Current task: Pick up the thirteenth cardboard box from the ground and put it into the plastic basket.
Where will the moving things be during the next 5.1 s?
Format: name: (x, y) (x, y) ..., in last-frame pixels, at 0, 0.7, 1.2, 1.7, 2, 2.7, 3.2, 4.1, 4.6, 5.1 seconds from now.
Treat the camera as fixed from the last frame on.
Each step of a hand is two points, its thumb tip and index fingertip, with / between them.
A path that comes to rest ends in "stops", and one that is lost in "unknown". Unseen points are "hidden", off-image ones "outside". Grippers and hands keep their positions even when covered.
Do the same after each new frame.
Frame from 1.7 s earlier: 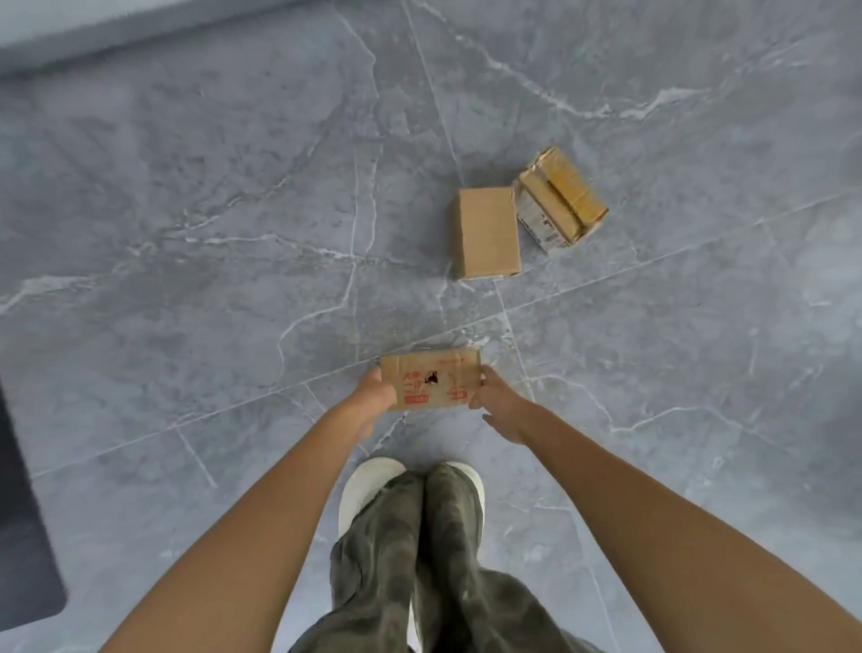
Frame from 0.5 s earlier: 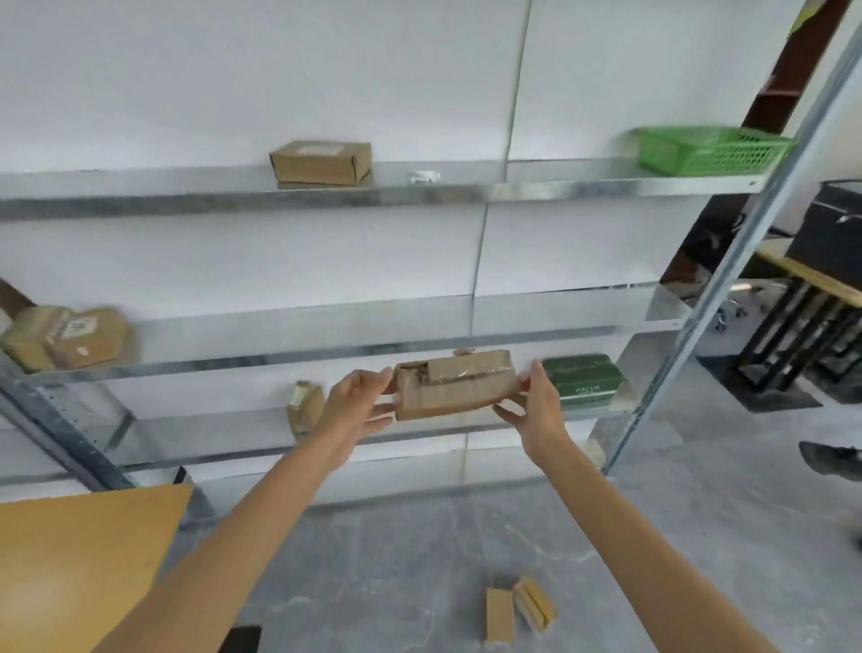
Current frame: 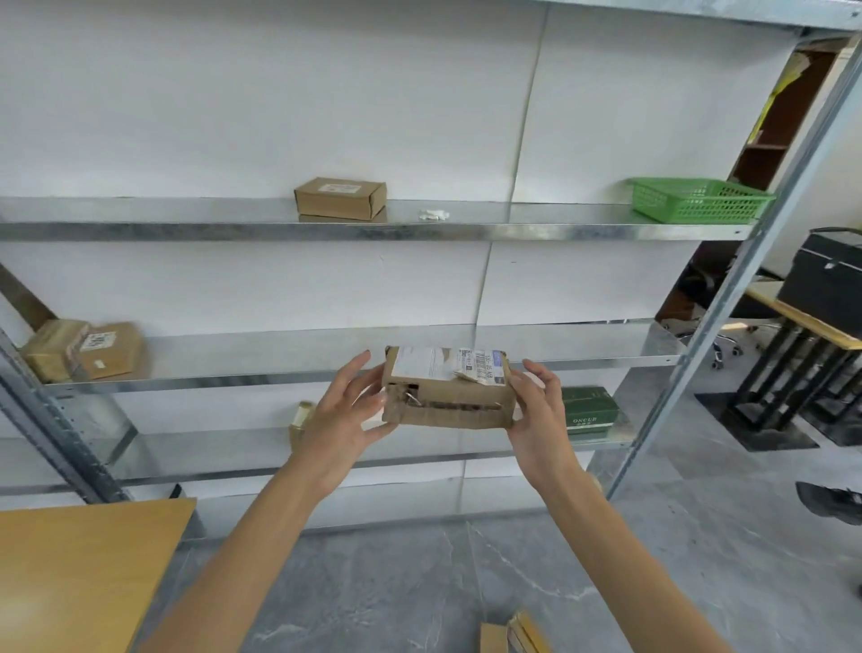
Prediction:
flat cardboard box with red print and white label: (448, 388) (365, 388) (368, 534) outside hidden hidden hidden hidden hidden outside
left hand: (393, 395)/(380, 355) (356, 419)/(335, 408) (352, 512)/(331, 488) outside unknown
right hand: (508, 380)/(519, 365) (421, 383)/(448, 338) (393, 534)/(419, 439) outside outside unknown

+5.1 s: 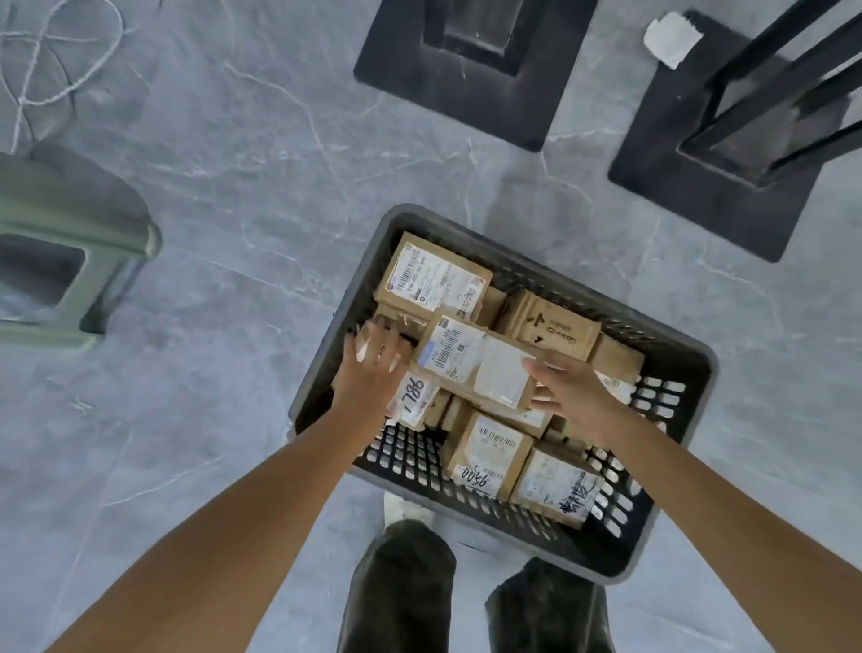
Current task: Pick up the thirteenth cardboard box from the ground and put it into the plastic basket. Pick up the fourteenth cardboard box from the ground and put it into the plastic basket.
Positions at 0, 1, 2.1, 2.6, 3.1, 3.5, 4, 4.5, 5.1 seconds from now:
flat cardboard box with red print and white label: (478, 364) (418, 353) (410, 368) (410, 368) hidden hidden hidden hidden hidden
left hand: (381, 403)/(407, 337) (391, 424)/(386, 378) (422, 393)/(436, 350) unknown
right hand: (521, 362)/(523, 362) (463, 348)/(471, 343) (582, 380)/(556, 361) unknown

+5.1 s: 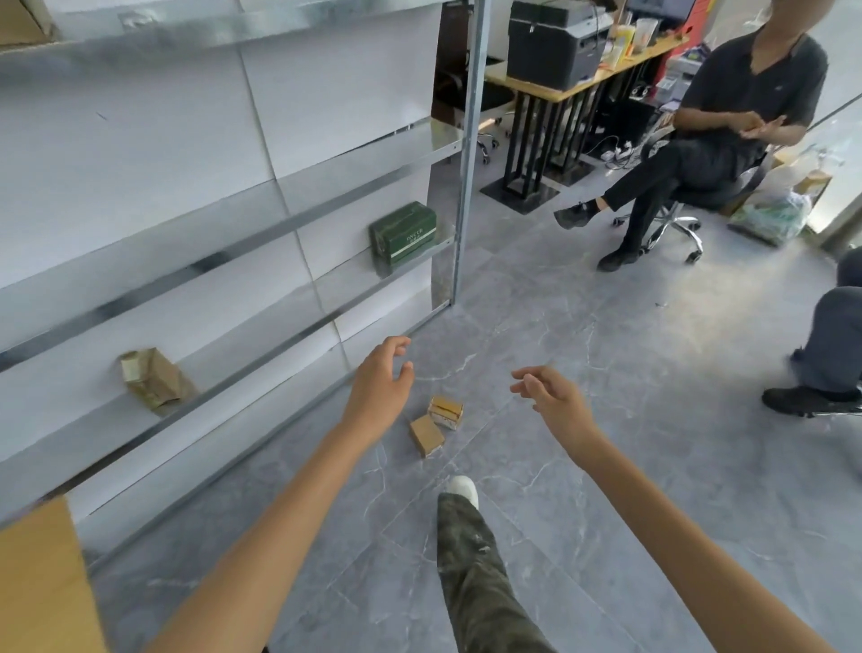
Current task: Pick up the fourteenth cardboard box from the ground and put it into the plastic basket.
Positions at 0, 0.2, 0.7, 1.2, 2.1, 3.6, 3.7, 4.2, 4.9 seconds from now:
cardboard box with yellow tape and white label: (446, 411) (446, 411) (446, 411) (447, 409) (468, 216) (433, 90) (427, 92) (399, 83) (437, 177)
left hand: (407, 359)/(410, 339) (421, 304)/(425, 293) (420, 350)/(422, 349) (429, 411)/(430, 404) (456, 184)/(454, 179) (415, 79)/(388, 60) (415, 82)/(397, 54) (400, 73)/(372, 61) (452, 195)/(418, 163)
right hand: (527, 377)/(513, 376) (516, 323)/(504, 325) (479, 360)/(473, 363) (458, 417)/(456, 414) (477, 218)/(489, 203) (442, 68)/(451, 55) (437, 69)/(444, 59) (436, 79)/(435, 51) (487, 184)/(466, 143)

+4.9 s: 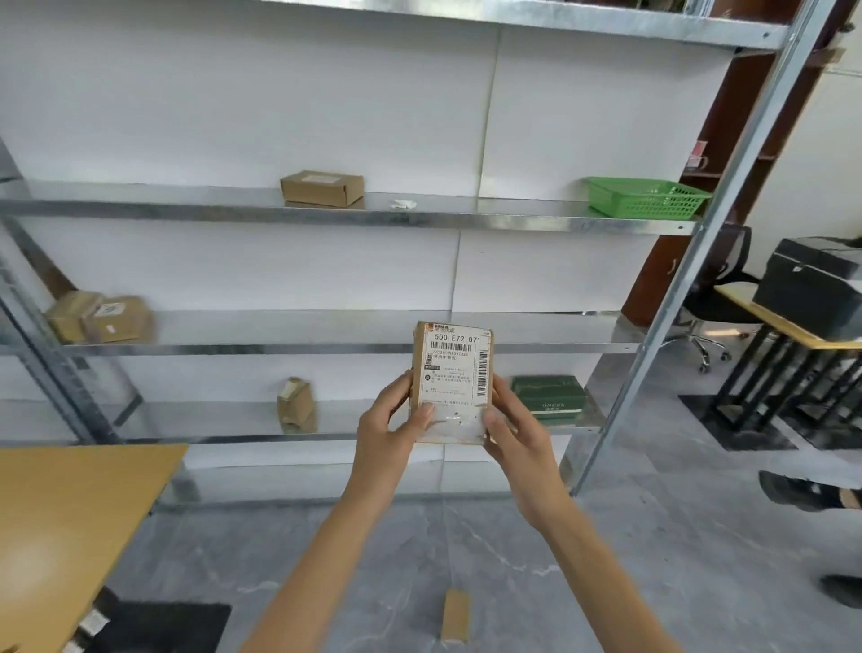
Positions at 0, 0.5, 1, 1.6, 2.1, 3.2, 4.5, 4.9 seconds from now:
cardboard box with yellow tape and white label: (453, 384) (244, 596) outside hidden hidden hidden outside outside
left hand: (436, 405)/(430, 368) (211, 637)/(192, 572) outside unknown
right hand: (485, 410)/(483, 370) (284, 642)/(304, 558) outside unknown

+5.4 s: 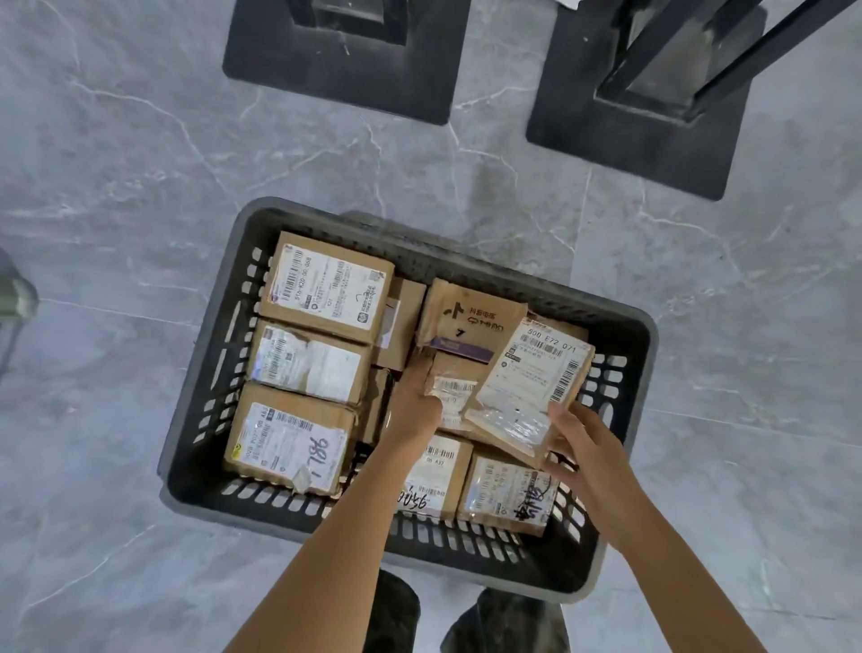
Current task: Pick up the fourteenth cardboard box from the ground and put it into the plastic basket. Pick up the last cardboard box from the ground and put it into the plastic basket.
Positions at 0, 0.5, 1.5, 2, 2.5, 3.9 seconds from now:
cardboard box with yellow tape and white label: (529, 388) (499, 369) (418, 309) (411, 321) (405, 320) hidden
left hand: (427, 410)/(440, 360) (423, 364)/(437, 335) (369, 332)/(367, 362) (382, 356)/(370, 304) (358, 331)/(370, 295) unknown
right hand: (546, 414)/(541, 396) (523, 393)/(524, 372) (372, 312)/(465, 295) (402, 353)/(433, 313) (423, 335)/(443, 309) unknown

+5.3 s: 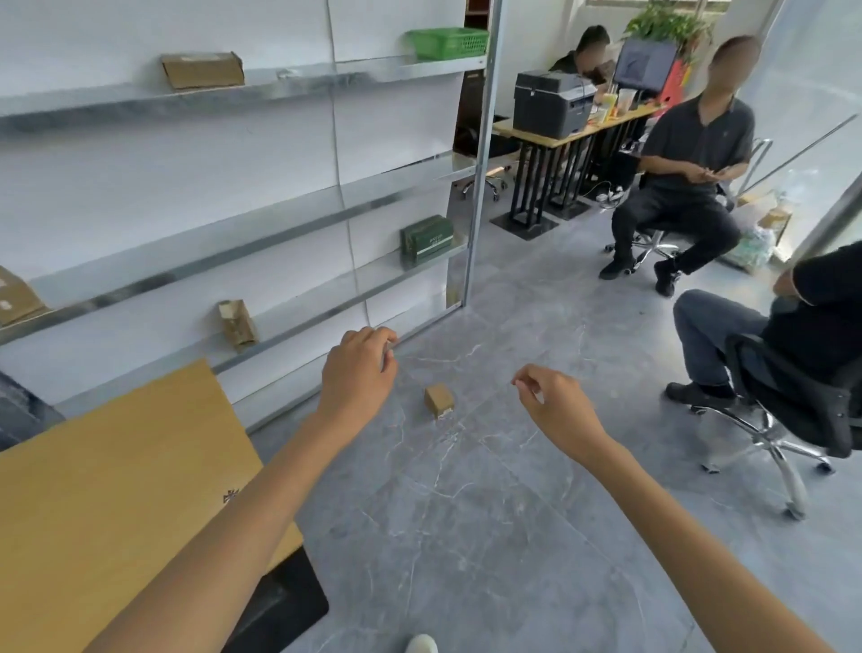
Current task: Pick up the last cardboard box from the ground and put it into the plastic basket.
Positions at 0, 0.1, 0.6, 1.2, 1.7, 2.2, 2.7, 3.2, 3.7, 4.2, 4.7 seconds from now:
plain brown cardboard box with blue-marked label: (439, 400) (439, 400) (439, 400) (439, 400) (439, 397) (433, 347) (425, 186) (414, 88) (390, 102) (396, 105) (426, 148)
left hand: (385, 349)/(392, 337) (387, 331)/(395, 321) (419, 277)/(423, 275) (421, 331)/(421, 334) (431, 409)/(424, 405) (424, 362)/(427, 356) (414, 191)/(407, 194) (413, 80)/(399, 87) (393, 87)/(383, 89) (374, 80)/(382, 85) (433, 134)/(413, 127)
right hand: (518, 382)/(514, 388) (504, 362)/(500, 367) (486, 295)/(483, 300) (465, 320)/(463, 324) (447, 396)/(449, 392) (443, 346)/(442, 341) (441, 187)/(439, 184) (427, 81)/(417, 94) (404, 95)/(406, 90) (410, 114)/(407, 90) (444, 160)/(432, 133)

